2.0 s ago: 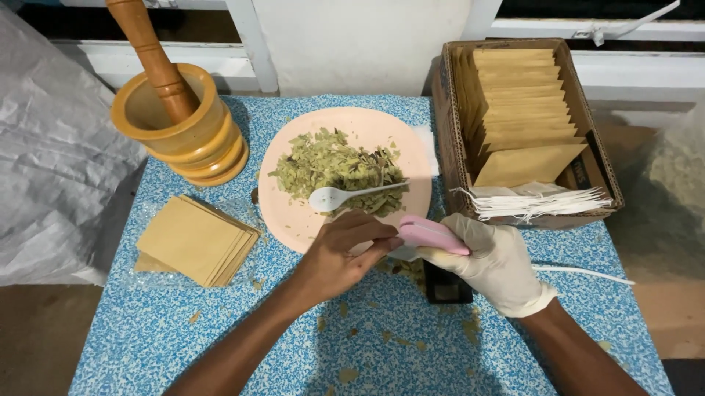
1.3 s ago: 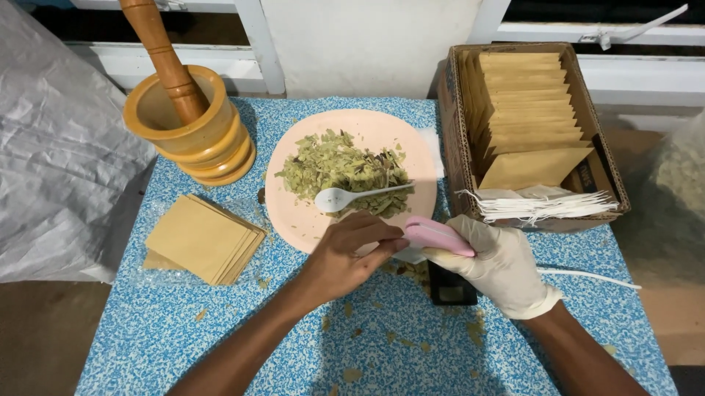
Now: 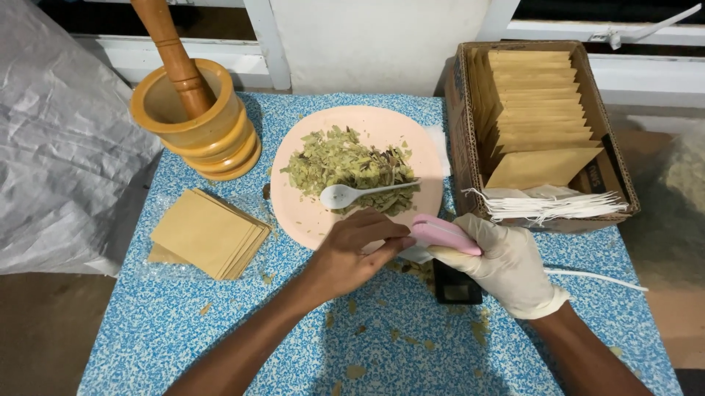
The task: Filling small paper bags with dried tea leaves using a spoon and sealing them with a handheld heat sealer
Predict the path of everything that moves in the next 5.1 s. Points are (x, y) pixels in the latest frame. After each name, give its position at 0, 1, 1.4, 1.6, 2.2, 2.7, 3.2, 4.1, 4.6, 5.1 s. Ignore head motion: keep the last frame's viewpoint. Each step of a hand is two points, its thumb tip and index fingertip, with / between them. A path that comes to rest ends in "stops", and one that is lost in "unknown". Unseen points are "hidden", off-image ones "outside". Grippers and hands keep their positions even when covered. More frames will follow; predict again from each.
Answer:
white tea bag: (412, 251) (413, 251) (414, 251) (413, 251) (413, 252) (413, 251) (413, 249) (410, 245) (412, 248) (397, 243)
left hand: (405, 242)/(410, 238) (408, 238)/(413, 235) (407, 241)/(410, 240) (408, 240)/(411, 239) (407, 241)/(411, 239) (408, 240)/(412, 238) (405, 240)/(410, 239) (421, 257)/(415, 242) (418, 250)/(413, 250) (417, 249)/(413, 212)

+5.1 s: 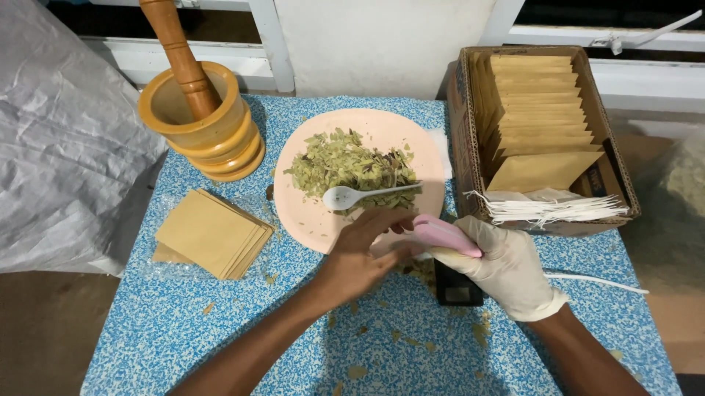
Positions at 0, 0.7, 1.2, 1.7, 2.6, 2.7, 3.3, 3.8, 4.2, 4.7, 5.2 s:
pink heat sealer: (456, 238) (454, 239) (454, 240) (454, 238) (506, 232) (510, 245) (568, 289) (590, 300) stops
white tea bag: (399, 244) (390, 247) (391, 248) (391, 247) (420, 232) (420, 231) (420, 229) (420, 230) (416, 229) stops
left hand: (419, 251)/(415, 214) (412, 238)/(413, 233) (413, 241)/(408, 235) (413, 240)/(410, 236) (407, 237)/(406, 226) (405, 235)/(405, 224) (406, 236)/(408, 224) (407, 236)/(408, 224) (403, 234)/(404, 222) stops
right hand: (427, 251)/(444, 238) (437, 253)/(453, 243) (436, 253)/(453, 243) (436, 250)/(450, 241) (474, 248)/(477, 199) (480, 262)/(485, 208) (533, 309)/(569, 251) (477, 305)/(482, 249) (425, 296)/(430, 227) (442, 303)/(449, 243) (439, 269)/(451, 213)

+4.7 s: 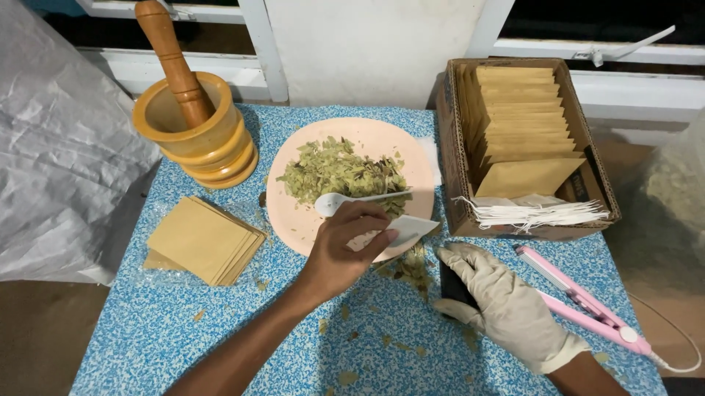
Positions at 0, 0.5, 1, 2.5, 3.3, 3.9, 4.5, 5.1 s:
white tea bag: (405, 231) (405, 231) (393, 209) (392, 231) (348, 180) (338, 175) (341, 176) (315, 167)
brown paper envelope: (198, 240) (198, 240) (198, 240) (198, 240) (198, 240) (203, 234) (211, 238) (308, 273)
left hand: (392, 236)/(392, 225) (391, 234)/(392, 223) (378, 213)/(381, 211) (384, 234)/(391, 233) (347, 199)/(351, 194) (342, 192)/(344, 189) (346, 195)/(347, 190) (325, 182)/(325, 177)
right hand: (433, 307)/(439, 248) (427, 272)/(440, 218) (383, 220)/(383, 200) (382, 246)/(381, 235) (319, 260)/(325, 245) (325, 242)/(325, 233) (337, 243)/(332, 235) (326, 257)/(315, 252)

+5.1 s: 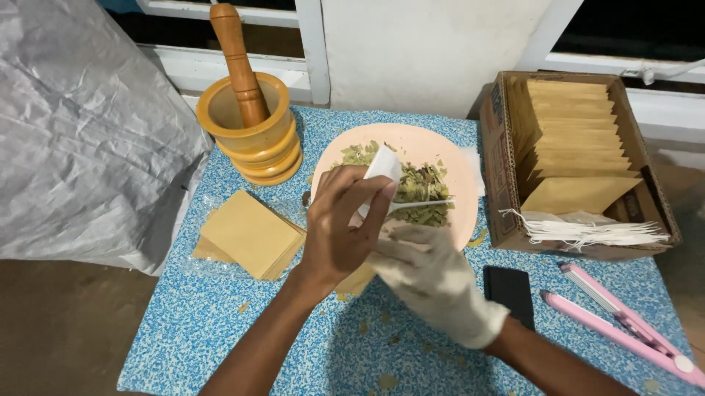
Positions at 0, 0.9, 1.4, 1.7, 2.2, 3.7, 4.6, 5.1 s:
white tea bag: (380, 174) (423, 219) (429, 221) (433, 226) (438, 230) (433, 231) (436, 242) (389, 186)
brown paper envelope: (358, 277) (449, 274) (450, 276) (445, 279) (444, 281) (450, 259) (453, 273) (478, 239)
left hand: (389, 189)/(389, 185) (432, 231)/(433, 229) (431, 238)/(437, 234) (436, 238)/(441, 235) (435, 244)/(437, 245) (431, 250)/(435, 249) (447, 263)/(442, 258) (407, 206)/(400, 198)
right hand: (373, 262)/(365, 256) (456, 247)/(447, 233) (447, 245)/(446, 237) (446, 250)/(444, 241) (464, 247)/(452, 248) (458, 245)/(453, 251) (460, 263)/(442, 260) (512, 240)/(497, 233)

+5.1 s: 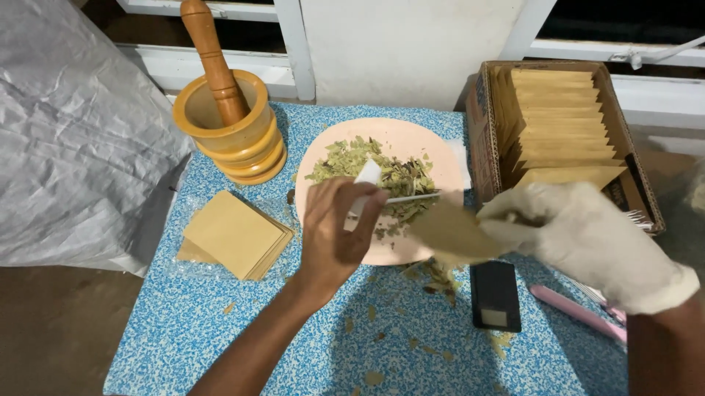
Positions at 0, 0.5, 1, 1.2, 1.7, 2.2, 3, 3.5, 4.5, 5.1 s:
white tea bag: (367, 180) (391, 213) (392, 234) (393, 235) (378, 197) (362, 179) (367, 177) (364, 176) (367, 175) (373, 176)
brown paper envelope: (454, 232) (412, 208) (416, 205) (415, 204) (419, 206) (418, 204) (418, 207) stops
left hand: (385, 200)/(378, 192) (426, 230)/(405, 221) (408, 227)/(408, 226) (409, 228)/(404, 232) (390, 203)/(387, 213) (369, 187)/(371, 196) (370, 186)/(372, 196) (367, 185)/(370, 193) (368, 186)/(372, 195) (371, 188)/(375, 196)
right hand: (493, 232)/(478, 225) (440, 237)/(431, 229) (437, 236)/(442, 227) (433, 244)/(424, 232) (458, 226)/(454, 211) (459, 214)/(462, 199) (456, 219)/(468, 205) (459, 224)/(469, 209) (455, 224)/(466, 210) (439, 224)/(445, 210)

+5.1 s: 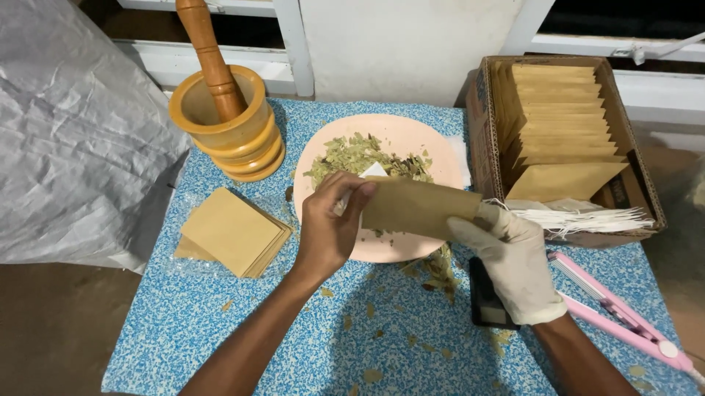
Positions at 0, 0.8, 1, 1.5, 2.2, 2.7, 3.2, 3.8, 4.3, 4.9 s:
white tea bag: (371, 173) (373, 174) (373, 173) (370, 184) (370, 182) (369, 180) (370, 176) (372, 171) (411, 192) (424, 210)
brown paper envelope: (420, 207) (421, 209) (422, 210) (436, 196) (435, 190) (433, 193) (434, 192) (419, 210) (416, 249) (416, 249)
left hand: (370, 185)/(374, 193) (372, 186)/(380, 187) (373, 185)/(379, 187) (383, 196)/(383, 196) (381, 194)/(379, 196) (377, 189)/(377, 192) (375, 191)/(378, 191) (367, 185)/(376, 186) (419, 252)/(407, 206) (430, 286)/(423, 221)
right hand: (438, 221)/(445, 206) (447, 222)/(444, 201) (449, 219)/(446, 198) (466, 205)/(461, 178) (464, 210)/(460, 169) (484, 215)/(472, 207) (491, 199)/(462, 204) (484, 205)/(424, 218) (480, 216)/(388, 228) (481, 227)/(396, 232)

